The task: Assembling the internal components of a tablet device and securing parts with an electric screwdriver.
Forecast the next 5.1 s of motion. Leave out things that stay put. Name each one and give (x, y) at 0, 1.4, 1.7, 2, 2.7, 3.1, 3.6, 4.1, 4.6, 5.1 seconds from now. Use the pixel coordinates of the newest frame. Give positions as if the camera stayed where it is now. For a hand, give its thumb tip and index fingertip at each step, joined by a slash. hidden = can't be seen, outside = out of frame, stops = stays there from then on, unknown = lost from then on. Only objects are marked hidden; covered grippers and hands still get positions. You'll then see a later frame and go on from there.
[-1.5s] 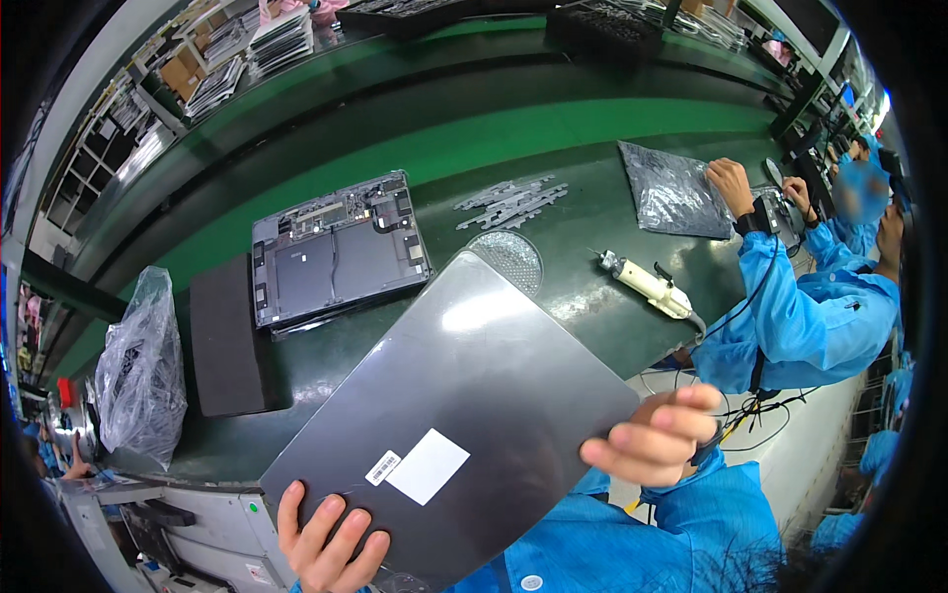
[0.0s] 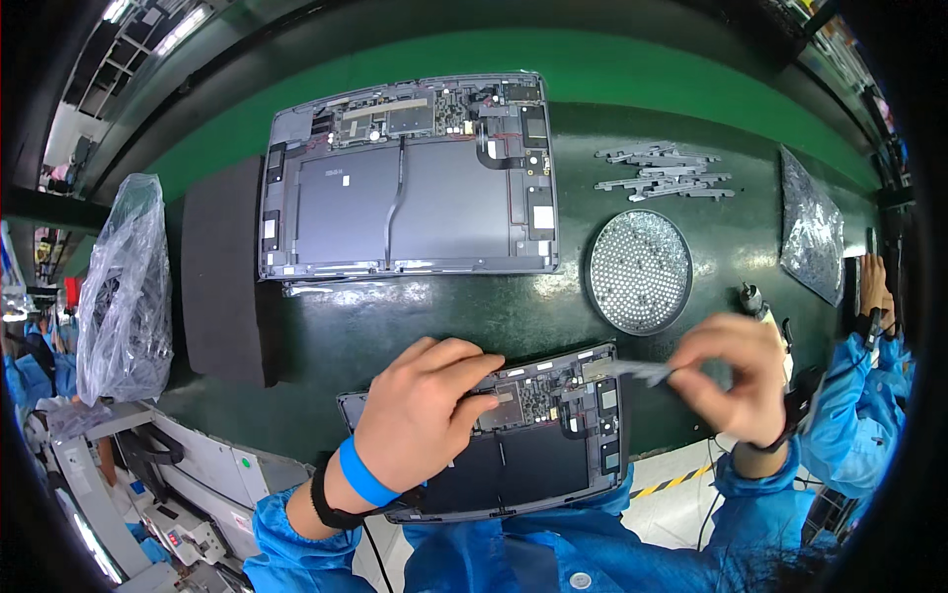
thin gray bracket strip: (640, 369) (543, 375) (548, 374) (549, 375) (544, 368) (546, 366) (557, 360) stops
left hand: (488, 399)/(494, 361) (503, 368)/(516, 364) (506, 366)/(517, 362) (508, 371)/(518, 363) (509, 376)/(518, 367) (522, 372)/(518, 368) (535, 368)/(523, 362) (529, 370)/(524, 366) (538, 366)/(527, 361) (538, 364)/(524, 361)
right hand: (677, 370)/(682, 359) (589, 377)/(596, 368) (589, 377)/(596, 365) (589, 378)/(597, 368) (575, 370)/(585, 350) (573, 366)/(585, 356) (580, 356)/(578, 348) (582, 356)/(593, 347) (699, 407)/(707, 376) (804, 394)/(803, 376)

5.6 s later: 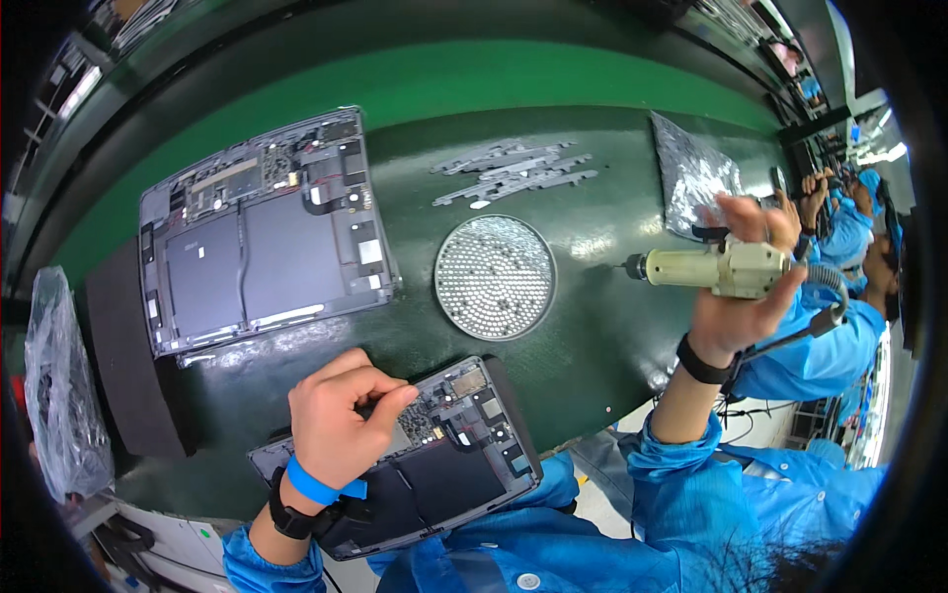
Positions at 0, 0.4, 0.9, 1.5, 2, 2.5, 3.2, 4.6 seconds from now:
cream electric screwdriver: (718, 270) (707, 227) (653, 327) (625, 315) (592, 439) (556, 421) (579, 377) (493, 498)
left hand: (404, 394)/(394, 394) (408, 394)/(398, 398) (409, 397)/(400, 393) (409, 395)/(400, 391) (411, 396)/(402, 394) (414, 393)/(403, 394) (414, 393)/(403, 393) (399, 418)/(402, 388)
right hand: (807, 286)/(762, 213) (780, 261)/(680, 171) (757, 379)/(597, 276) (730, 383)/(571, 269) (665, 503)/(583, 388) (636, 490)/(535, 373) (725, 432)/(602, 311) (600, 538)/(504, 457)

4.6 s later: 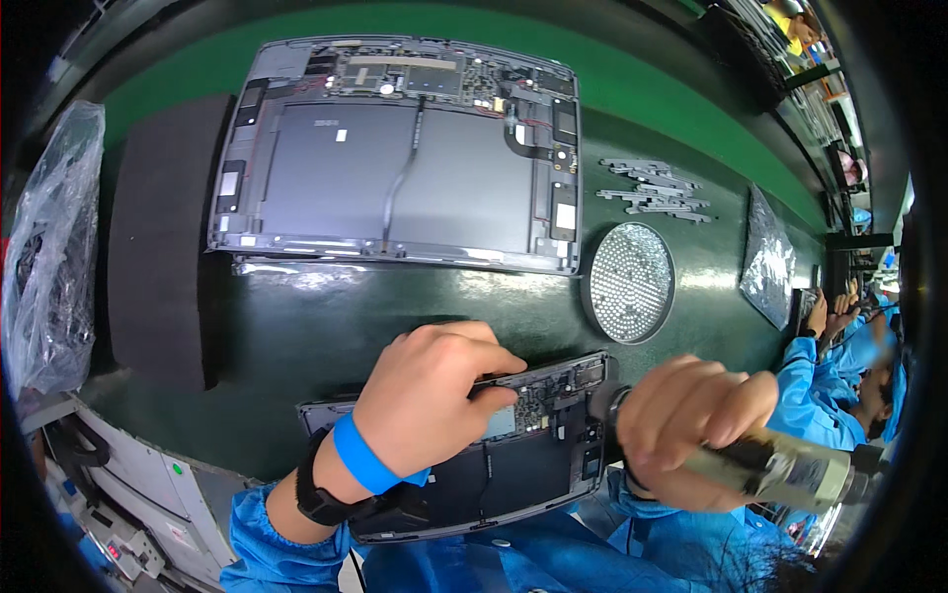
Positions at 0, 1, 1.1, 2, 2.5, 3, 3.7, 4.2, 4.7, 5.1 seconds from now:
cream electric screwdriver: (744, 457) (646, 474) (639, 481) (706, 387) outside outside outside outside outside (432, 591)
left hand: (504, 396)/(518, 365) (501, 391)/(511, 360) (501, 391)/(513, 361) (382, 494)/(344, 456) (446, 502)/(428, 463) (454, 497)/(438, 457) stops
right hand: (770, 494)/(715, 435) (646, 543)/(578, 423) (614, 562)/(568, 431) (818, 355)/(736, 287) outside outside/(403, 577) outside/(408, 576) outside/(386, 560) (392, 554)/(414, 548) (400, 582)/(418, 544)

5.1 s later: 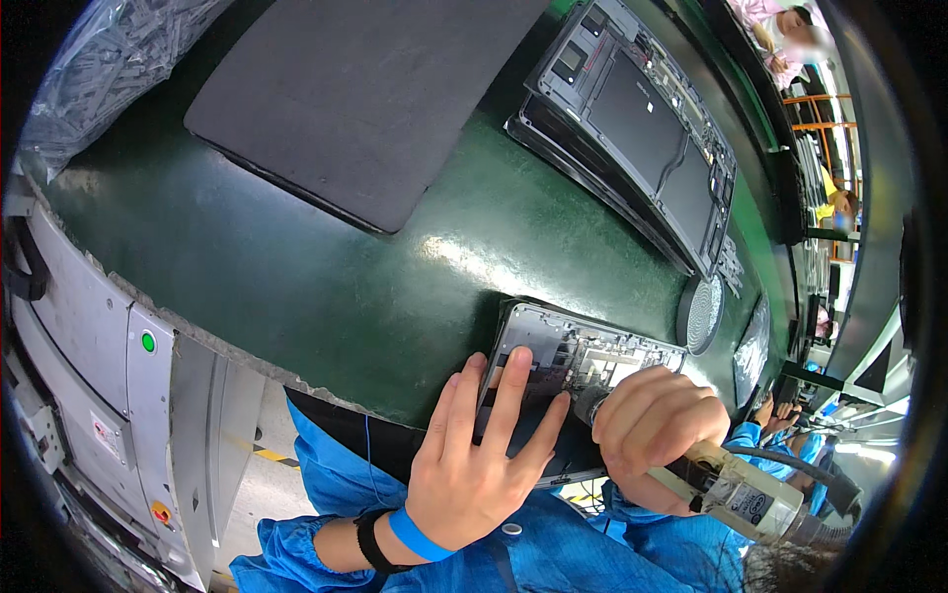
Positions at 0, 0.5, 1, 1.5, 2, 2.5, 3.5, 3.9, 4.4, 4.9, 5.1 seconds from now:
cream electric screwdriver: (704, 477) (714, 458) (778, 426) (725, 453) (672, 456) (666, 458) (788, 376) (781, 375) (750, 436) (719, 432) (718, 434)
left hand: (538, 450)/(558, 405) (503, 469)/(515, 430) (524, 449)/(537, 392) (539, 444)/(542, 400) (542, 439)/(551, 399) (530, 438)/(546, 391) (528, 429)/(531, 363) (526, 430)/(539, 368) (545, 435)/(553, 375) (550, 435)/(560, 376) (549, 436)/(562, 376)
right hand: (649, 496)/(662, 451) (691, 493)/(674, 434) (807, 465)/(788, 365) (777, 529)/(715, 377) (645, 540)/(659, 390) (591, 493)/(639, 399) (838, 414)/(797, 318) (833, 414)/(795, 288) (773, 534)/(758, 365) (741, 527)/(691, 379) (722, 538)/(672, 386)

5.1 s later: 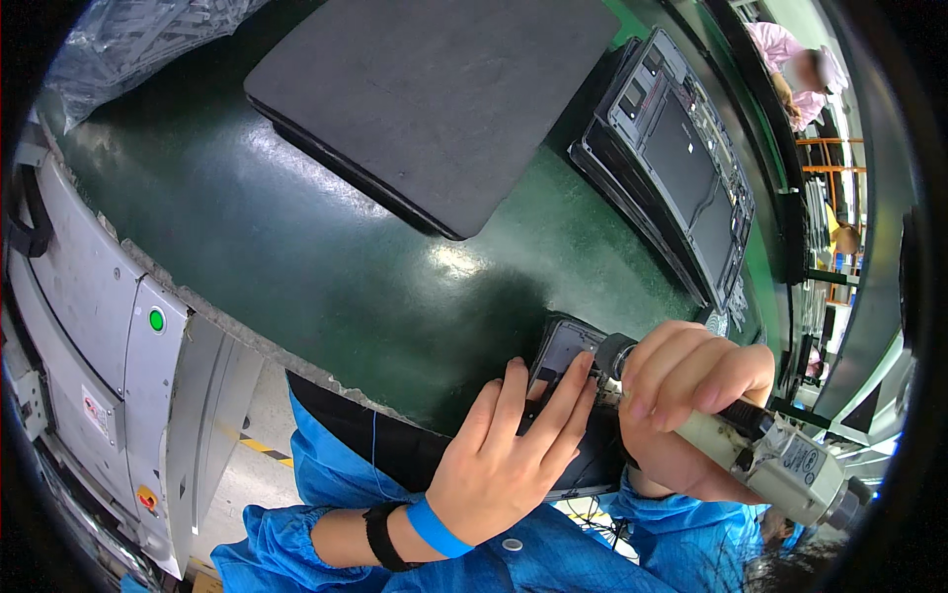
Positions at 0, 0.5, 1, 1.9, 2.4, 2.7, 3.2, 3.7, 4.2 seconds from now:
cream electric screwdriver: (741, 442) (749, 405) (807, 388) (767, 427) (758, 442) (756, 446) (780, 470) (728, 486) (723, 490)
left hand: (562, 449)/(583, 391) (560, 449)/(580, 388) (539, 450)/(553, 402) (566, 445)/(590, 365) (542, 477)/(561, 409) (562, 476)/(590, 413) (564, 475)/(584, 418) (575, 472)/(590, 428) (577, 455)/(593, 424)
right hand: (739, 534)/(705, 400) (790, 489)/(710, 368) (852, 422)/(821, 348) (802, 448)/(768, 403) (791, 464)/(758, 419) (787, 471)/(757, 424) (771, 508)/(796, 451) (691, 494)/(711, 473) (692, 513)/(707, 478)

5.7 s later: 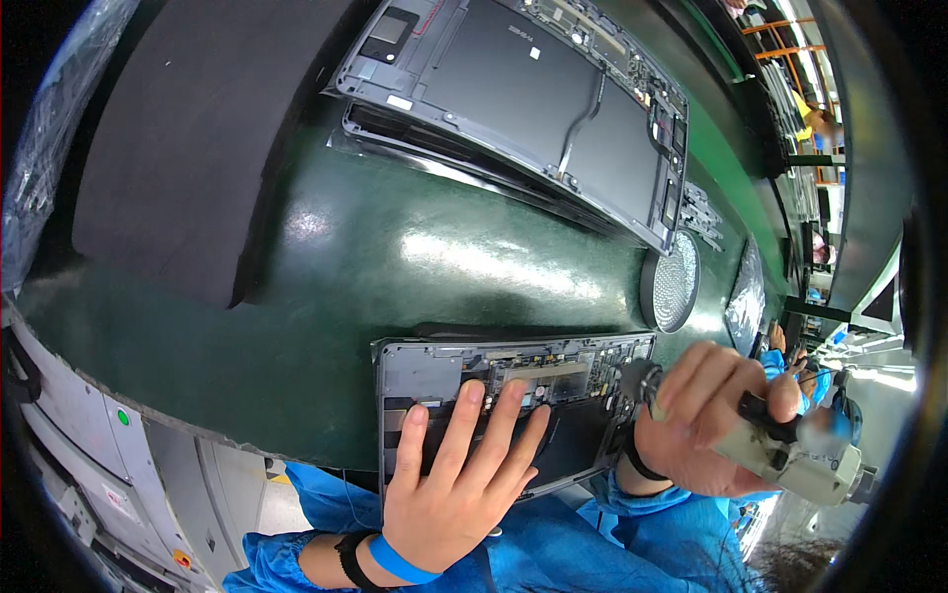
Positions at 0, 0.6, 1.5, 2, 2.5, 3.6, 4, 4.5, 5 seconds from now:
gray tablet chassis with exposed internals: (526, 415) (526, 415) (526, 415) (526, 415) (526, 415) (526, 415) (526, 415) (526, 415) (465, 392)
cream electric screwdriver: (755, 442) (730, 430) (734, 425) (769, 395) (746, 419) (738, 416) (737, 419) (737, 420) (676, 407)
right hand: (782, 494)/(774, 409) (740, 470)/(694, 409) (739, 462)/(691, 408) (813, 437)/(759, 356) (768, 452)/(746, 371) (751, 453)/(723, 375) (751, 453)/(722, 377) (751, 453)/(722, 383) (704, 389)/(637, 422)

